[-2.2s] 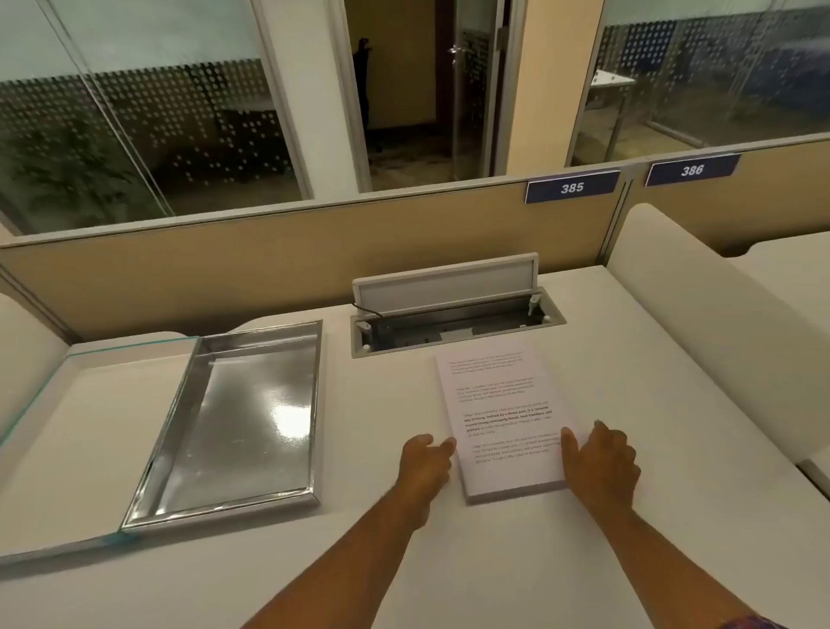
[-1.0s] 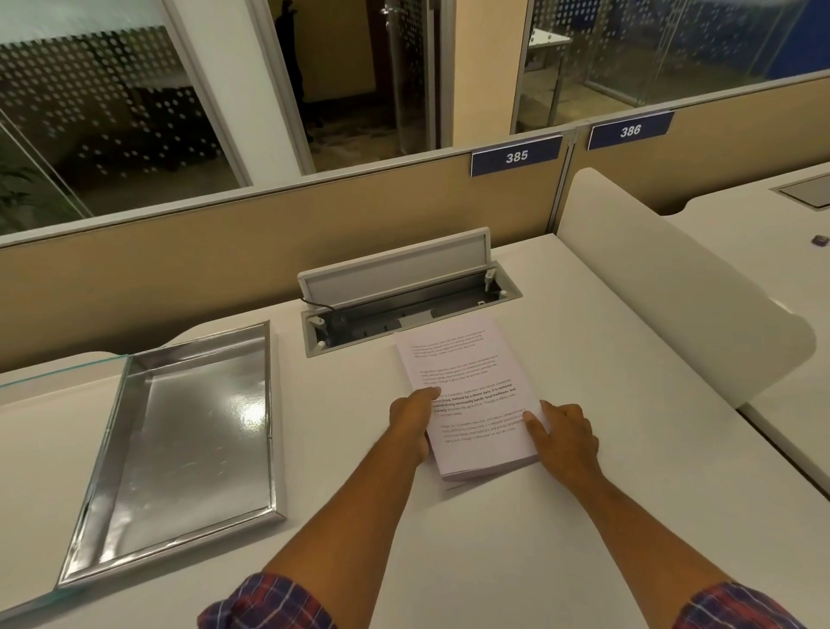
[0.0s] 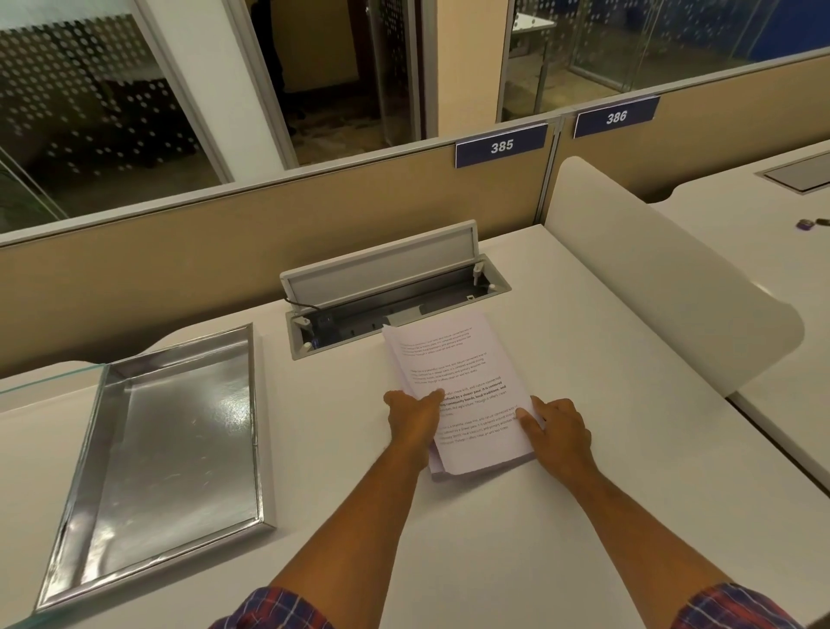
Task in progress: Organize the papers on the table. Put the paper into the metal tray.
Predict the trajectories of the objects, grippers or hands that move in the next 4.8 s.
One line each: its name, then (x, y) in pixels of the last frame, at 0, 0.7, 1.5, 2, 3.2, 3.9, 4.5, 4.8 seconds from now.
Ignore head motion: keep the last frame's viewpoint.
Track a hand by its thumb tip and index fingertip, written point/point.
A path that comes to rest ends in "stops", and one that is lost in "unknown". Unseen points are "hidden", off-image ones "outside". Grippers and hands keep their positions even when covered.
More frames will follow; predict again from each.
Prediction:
stack of printed papers: (459, 393) (451, 404) (349, 453) (341, 463) (206, 438) (186, 440) (154, 454) (151, 456)
left hand: (439, 394)/(418, 396) (409, 413)/(406, 392) (299, 516)/(279, 482) (264, 483)/(239, 450) (114, 498)/(130, 478) (113, 488)/(119, 476) (42, 539)/(34, 512) outside
right hand: (522, 412)/(533, 403) (499, 386)/(497, 406) (412, 453)/(407, 440) (385, 445)/(400, 385) (244, 464)/(254, 458) (204, 462)/(233, 444) (160, 542)/(193, 481) (184, 554)/(204, 496)

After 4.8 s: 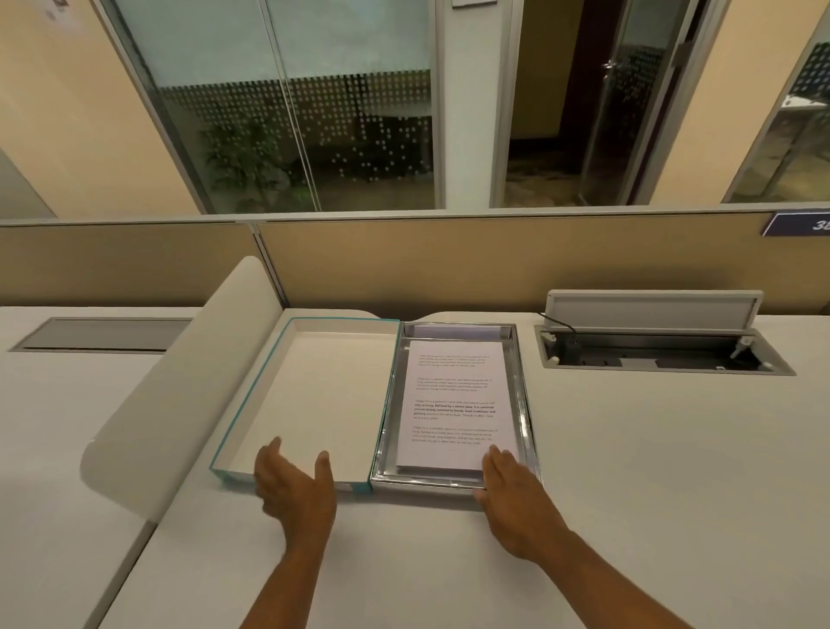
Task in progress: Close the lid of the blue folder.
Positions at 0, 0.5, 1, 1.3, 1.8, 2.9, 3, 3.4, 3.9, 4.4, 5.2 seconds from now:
blue and white folder lid: (315, 399) (312, 399) (322, 361) (407, 343) (451, 374) (455, 394) (456, 395) (458, 396) (453, 408) (452, 413) (455, 404)
left hand: (325, 462)/(279, 448) (309, 473)/(283, 481) (338, 449)/(291, 416) (406, 438)/(380, 393) (432, 489)/(446, 431) (380, 447)/(390, 471) (384, 450)/(391, 477) (422, 402)/(394, 385) (452, 366)/(428, 342) (453, 370)/(427, 344) (462, 402)/(436, 370)
right hand: (479, 489)/(489, 450) (479, 489)/(490, 453) (478, 492)/(488, 455) (473, 489)/(491, 445) (546, 413)/(527, 407) (530, 459)/(531, 456) (531, 464)/(531, 460) (509, 441)/(532, 413) (467, 419)/(488, 386) (467, 425)/(487, 395) (481, 428)/(498, 391)

